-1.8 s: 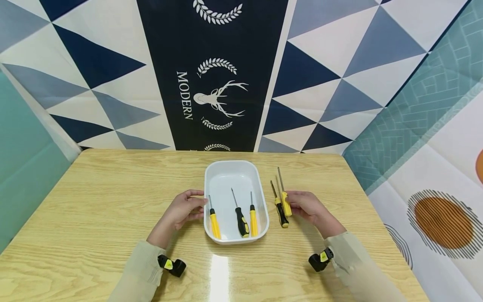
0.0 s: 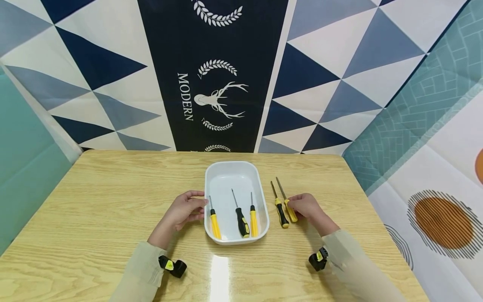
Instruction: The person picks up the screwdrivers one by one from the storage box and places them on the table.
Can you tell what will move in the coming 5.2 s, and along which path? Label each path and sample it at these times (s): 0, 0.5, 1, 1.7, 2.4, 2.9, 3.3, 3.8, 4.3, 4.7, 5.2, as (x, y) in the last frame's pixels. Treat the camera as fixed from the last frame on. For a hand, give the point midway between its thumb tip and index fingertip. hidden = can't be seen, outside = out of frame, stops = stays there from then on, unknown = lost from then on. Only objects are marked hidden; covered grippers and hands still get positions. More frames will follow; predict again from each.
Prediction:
right hand: (296, 204) (296, 204) (297, 200) (292, 190) (268, 190) (249, 195) (239, 200) (231, 203) (224, 207) (222, 210) (220, 213)

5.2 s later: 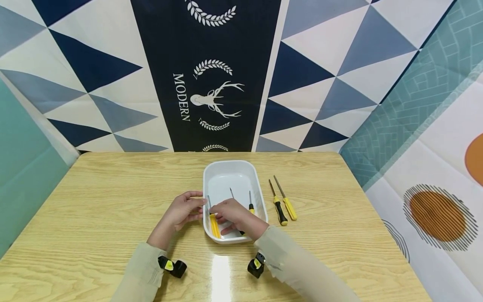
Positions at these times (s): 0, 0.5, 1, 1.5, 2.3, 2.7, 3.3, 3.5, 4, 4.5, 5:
yellow screwdriver with black collar: (213, 218) (213, 218) (213, 218) (214, 217) (214, 216) (216, 213) (218, 211) (220, 210) (222, 210) (222, 209) (227, 205)
right hand: (218, 212) (218, 213) (219, 217) (220, 216) (220, 213) (221, 209) (223, 206) (225, 205) (226, 204) (227, 203) (232, 199)

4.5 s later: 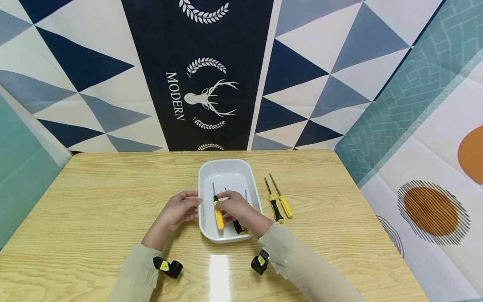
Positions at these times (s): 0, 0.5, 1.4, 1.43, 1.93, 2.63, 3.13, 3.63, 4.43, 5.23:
yellow screwdriver with black collar: (217, 208) (223, 205) (229, 201) (228, 201) (232, 198) (237, 195) (243, 193) (250, 191) (263, 190) (279, 187)
right hand: (223, 202) (228, 199) (234, 195) (234, 195) (238, 193) (243, 190) (249, 187) (255, 184) (269, 183) (286, 181)

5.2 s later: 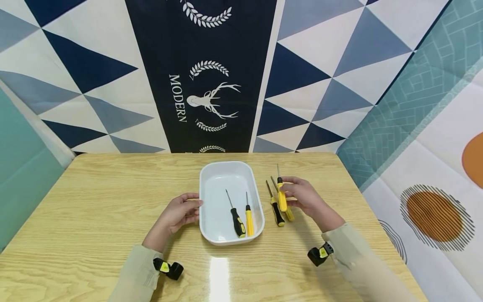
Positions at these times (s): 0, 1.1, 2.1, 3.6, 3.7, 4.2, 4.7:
yellow screwdriver with black collar: (281, 190) (293, 192) (296, 198) stops
right hand: (287, 183) (300, 185) (303, 192) (303, 196) stops

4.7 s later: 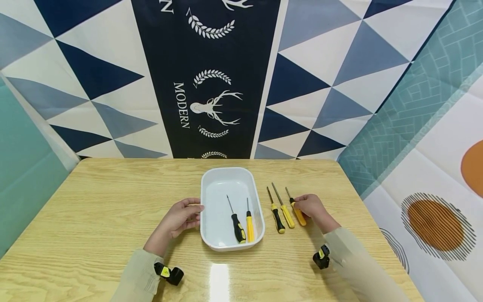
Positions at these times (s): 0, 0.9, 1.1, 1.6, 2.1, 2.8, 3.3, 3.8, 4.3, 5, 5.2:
left hand: (210, 205) (208, 204) (204, 202) (205, 197) (207, 197) (219, 199) (233, 204) (240, 206) (242, 212) (241, 216) (243, 218)
right hand: (303, 205) (307, 203) (307, 200) (297, 192) (280, 190) (266, 192) (263, 195) stops

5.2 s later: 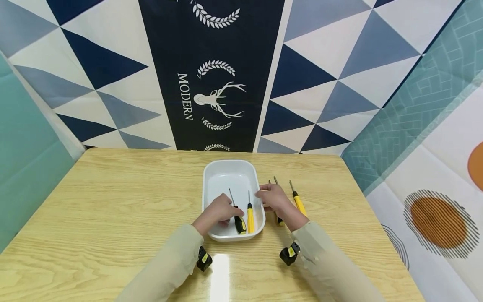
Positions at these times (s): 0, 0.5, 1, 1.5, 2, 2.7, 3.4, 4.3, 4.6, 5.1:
black-handled screwdriver with yellow end: (237, 212) (237, 212) (236, 211) (235, 209) (237, 202) (237, 195) (232, 196) (216, 194) (205, 193) (196, 194)
left hand: (244, 211) (247, 217) (245, 216) (245, 213) (247, 206) (245, 198) (243, 198) (227, 196) (216, 194) (206, 196)

